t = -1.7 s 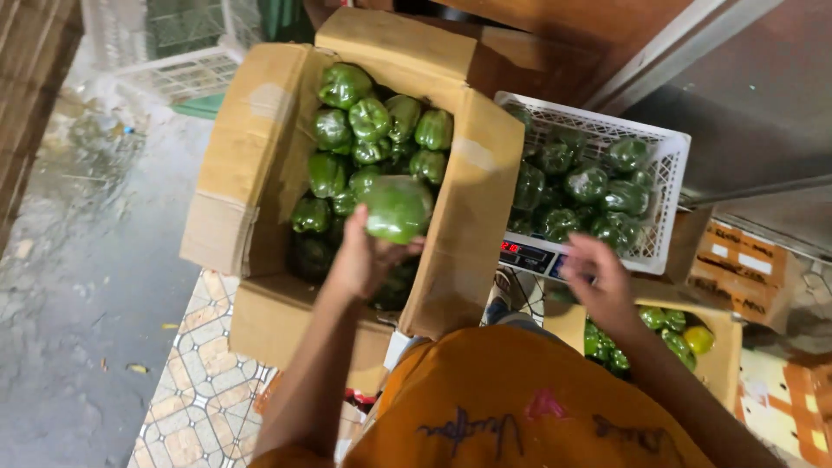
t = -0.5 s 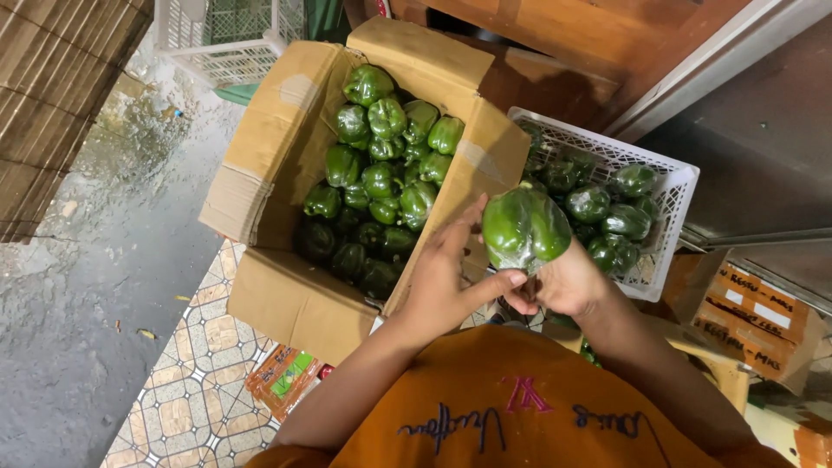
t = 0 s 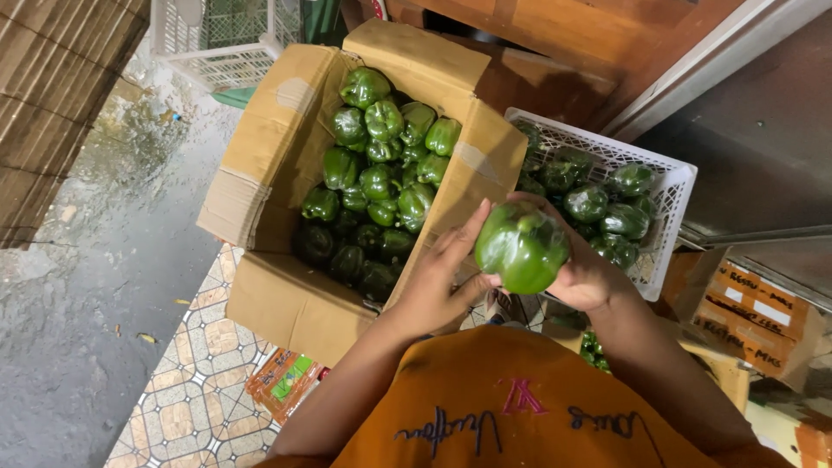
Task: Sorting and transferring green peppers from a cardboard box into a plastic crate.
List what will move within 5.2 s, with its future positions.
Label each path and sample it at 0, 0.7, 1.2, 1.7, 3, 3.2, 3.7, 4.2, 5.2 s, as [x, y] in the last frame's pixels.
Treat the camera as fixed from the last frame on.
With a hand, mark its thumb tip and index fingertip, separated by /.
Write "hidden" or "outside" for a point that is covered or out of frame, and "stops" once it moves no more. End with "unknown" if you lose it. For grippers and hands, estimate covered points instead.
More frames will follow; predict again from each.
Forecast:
green bell pepper: [521, 246] [418, 257] [372, 210] hidden hidden hidden hidden hidden hidden
green bell pepper: [348, 126] [348, 126] [353, 117] [350, 138] [615, 161] [603, 161] stops
green bell pepper: hidden hidden hidden hidden [354, 211] [354, 211] [354, 211] [353, 212] [461, 213]
left hand: [502, 277]/[484, 201] [367, 248]/[359, 236] [364, 142]/[345, 102] [357, 147]/[327, 141] [424, 307]/[425, 286] [404, 312]/[404, 293] [362, 237]/[348, 221] [347, 223]/[344, 198] [409, 210]/[474, 210]
right hand: [567, 277]/[508, 195] [410, 294]/[403, 230] [533, 311]/[539, 286] [566, 324]/[574, 307] [601, 181]/[631, 142] [594, 191]/[606, 164] [619, 289]/[634, 269] [637, 338]/[653, 331] [464, 255]/[478, 167]

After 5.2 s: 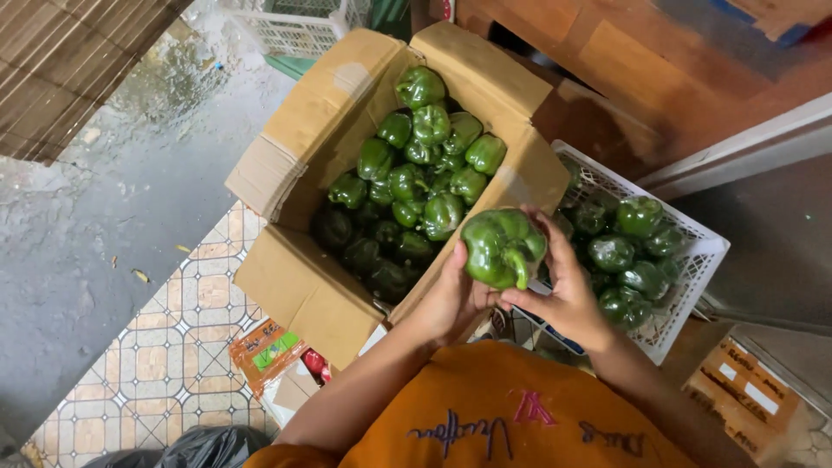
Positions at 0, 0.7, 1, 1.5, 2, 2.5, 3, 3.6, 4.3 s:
green bell pepper: [503, 247] [638, 259] [674, 247] [688, 260] stops
green bell pepper: [430, 125] [430, 125] [430, 125] [430, 125] [431, 113] [466, 189] [603, 271] [656, 310] [684, 319]
left hand: [457, 235]/[519, 249] [521, 310]/[521, 302] [455, 301]/[452, 292] [426, 221]/[412, 213] [450, 130]/[408, 122] [453, 201]/[471, 210] [589, 326]/[575, 220] [610, 294]/[628, 260] [663, 372]/[671, 283]
right hand: [500, 291]/[536, 208] [624, 263]/[676, 258] [667, 270]/[697, 252] [660, 322]/[684, 311] outside [598, 326]/[600, 308] [584, 324]/[637, 227] [633, 355]/[718, 287] [656, 356]/[713, 277]

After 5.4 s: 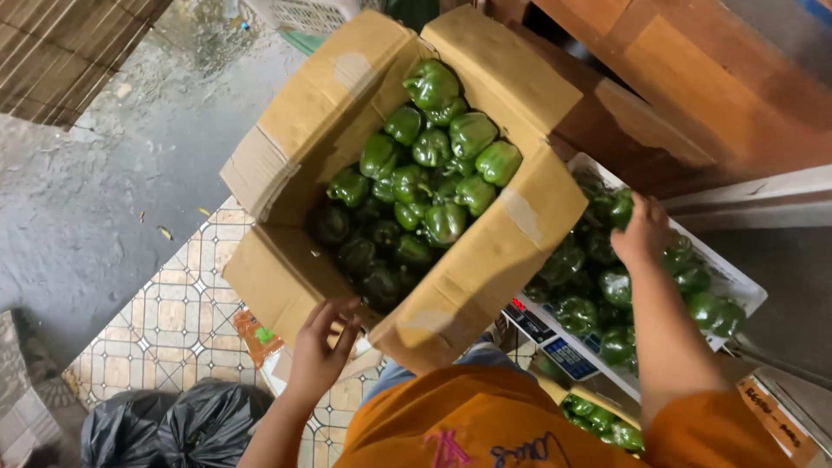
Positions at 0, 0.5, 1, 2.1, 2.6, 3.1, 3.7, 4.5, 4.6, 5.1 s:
green bell pepper: [432, 85] [435, 77] [454, 128] [624, 398] [634, 418] [663, 383] [672, 292] [662, 292] stops
green bell pepper: hidden hidden hidden hidden hidden hidden hidden hidden [391, 265] [376, 236]
left hand: [359, 319]/[360, 301] [452, 80]/[416, 97] [450, 144]/[429, 121] [565, 322]/[641, 396] [640, 457]/[626, 341] [569, 416]/[564, 358] [455, 407]/[452, 377] [382, 275]/[390, 249] [390, 278]/[402, 264] [373, 269]/[380, 216]

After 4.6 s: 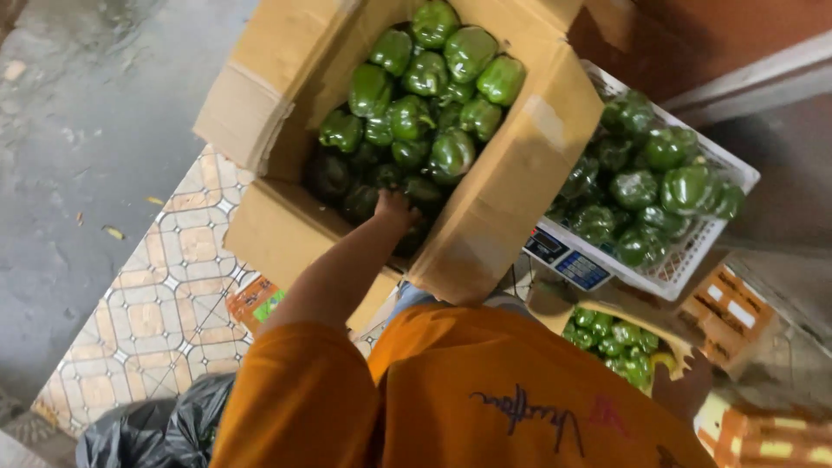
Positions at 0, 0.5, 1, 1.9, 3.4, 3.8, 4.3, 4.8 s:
green bell pepper: [406, 216] [412, 176] [533, 229] [569, 245] [638, 223] stops
green bell pepper: hidden hidden hidden hidden hidden [361, 197] [389, 160] [540, 220]
left hand: [408, 229]/[416, 214] [420, 210]/[409, 156] [514, 261]/[519, 181] [556, 303]/[545, 203] [363, 199]/[353, 182] [381, 210]/[375, 185] [402, 193]/[370, 149] [541, 287]/[493, 159]
right hand: [663, 359]/[697, 347] [643, 299]/[655, 282] [585, 212]/[506, 223] [561, 297]/[607, 196] [628, 238]/[675, 210] [625, 336]/[667, 312] [614, 310]/[647, 292] [541, 270]/[557, 168]

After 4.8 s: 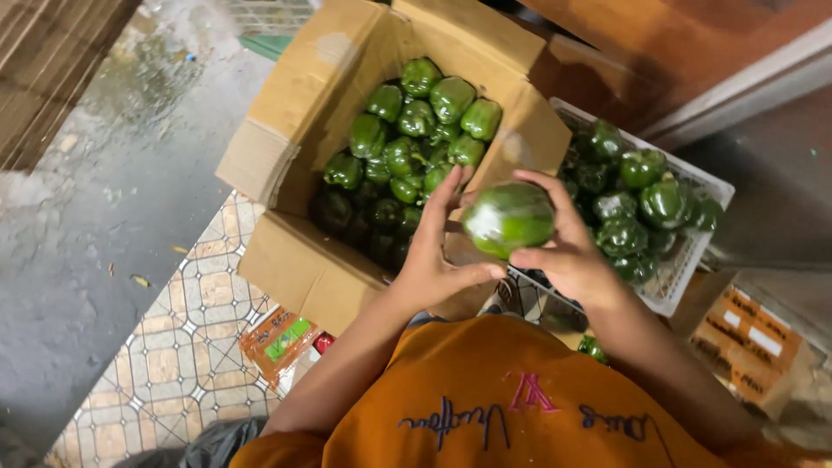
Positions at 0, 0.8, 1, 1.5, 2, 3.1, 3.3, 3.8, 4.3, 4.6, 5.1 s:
green bell pepper: [508, 218] [527, 245] [520, 241] [458, 210] [401, 241] hidden hidden hidden hidden hidden hidden
green bell pepper: [331, 211] [331, 211] [331, 211] [326, 195] [349, 170] [476, 200] [486, 209] [487, 215] [480, 224] [474, 220] [468, 220]
left hand: [509, 272]/[459, 164] [362, 226]/[350, 210] [343, 219]/[331, 198] [344, 209]/[326, 189] [357, 181]/[322, 173] [436, 235]/[417, 160] [459, 243]/[435, 158] [492, 246]/[440, 158] [473, 219]/[449, 170] [491, 236]/[446, 166] [476, 219]/[454, 172]
right hand: [511, 260]/[520, 175] [536, 264]/[533, 210] [524, 262]/[527, 203] [457, 232]/[472, 184] [413, 245]/[423, 220] [537, 187]/[500, 155] [547, 185]/[499, 153] [521, 231]/[499, 165] [506, 225]/[487, 162] [515, 217]/[485, 172] [514, 213]/[486, 169]

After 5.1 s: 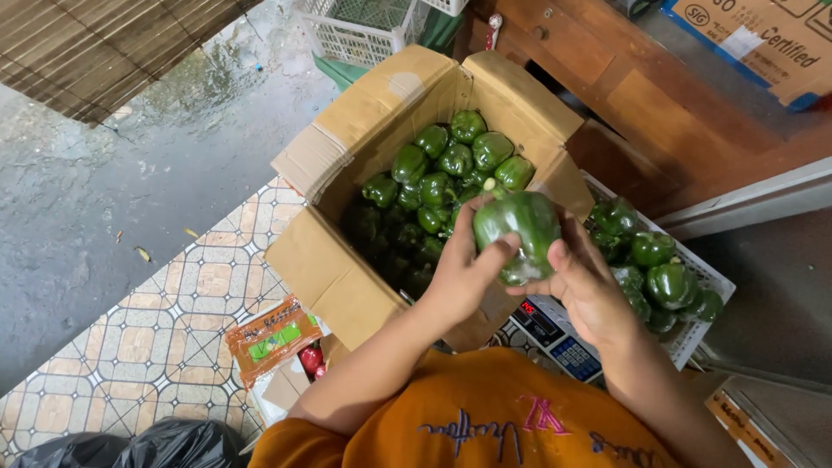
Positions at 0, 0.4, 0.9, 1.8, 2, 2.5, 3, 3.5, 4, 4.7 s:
green bell pepper: [516, 237] [518, 232] [517, 237] [613, 249] [618, 248] [610, 250] stops
green bell pepper: [514, 173] [514, 173] [514, 173] [514, 173] [514, 173] [514, 173] [511, 170] [509, 153] [529, 205] [566, 239]
left hand: [520, 240]/[502, 202] [512, 223]/[500, 211] [502, 224]/[502, 222] [426, 312]/[413, 286] [420, 294]/[417, 271] [477, 212]/[458, 195] [530, 175]/[492, 179] [508, 160]/[503, 154] [511, 244]/[520, 166] [548, 269]/[550, 191]
right hand: [554, 241]/[530, 206] [569, 229]/[539, 223] [561, 228]/[540, 227] [604, 261]/[623, 233] [613, 265]/[643, 239] unknown

